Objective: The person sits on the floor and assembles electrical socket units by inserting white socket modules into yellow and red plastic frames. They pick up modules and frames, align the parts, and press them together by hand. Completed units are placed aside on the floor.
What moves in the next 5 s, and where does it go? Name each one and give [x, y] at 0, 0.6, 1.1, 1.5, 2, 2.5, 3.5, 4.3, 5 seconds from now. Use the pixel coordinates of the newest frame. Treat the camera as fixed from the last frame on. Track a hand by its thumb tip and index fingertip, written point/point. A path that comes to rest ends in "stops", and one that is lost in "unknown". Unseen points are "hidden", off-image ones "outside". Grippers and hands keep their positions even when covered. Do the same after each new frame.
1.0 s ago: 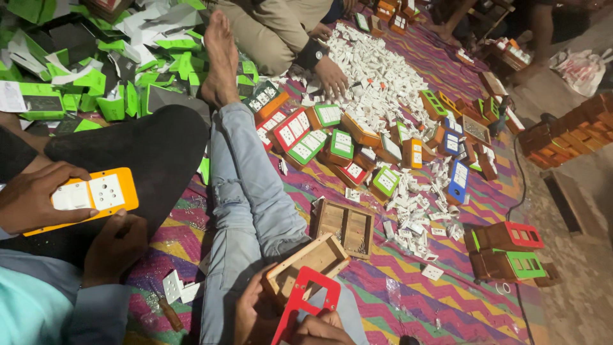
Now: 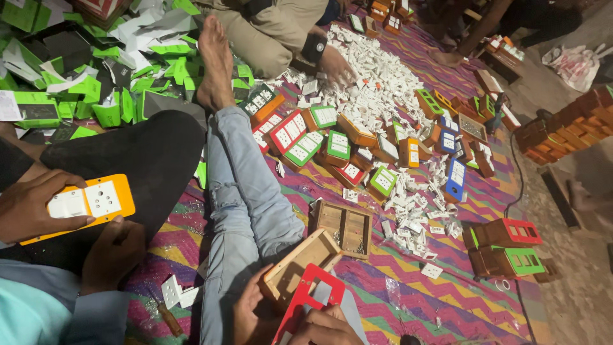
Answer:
long open wooden box: [302, 265] [298, 266] [261, 225] [257, 233] stops
red plastic frame with white socket: [308, 307] hidden hidden hidden [322, 283] [306, 293] [304, 292] stops
left hand: [287, 314]/[268, 266] [281, 309]/[265, 261] [247, 262]/[229, 223] [252, 258]/[208, 228] [274, 306]/[275, 285] [283, 306]/[285, 292] [279, 301]/[281, 287] stops

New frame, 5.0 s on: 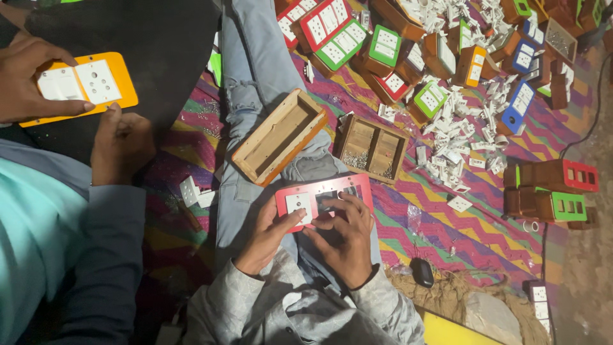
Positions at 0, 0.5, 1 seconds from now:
right hand: [308, 236]/[317, 226] [319, 223]/[336, 212] [326, 218]/[337, 212]

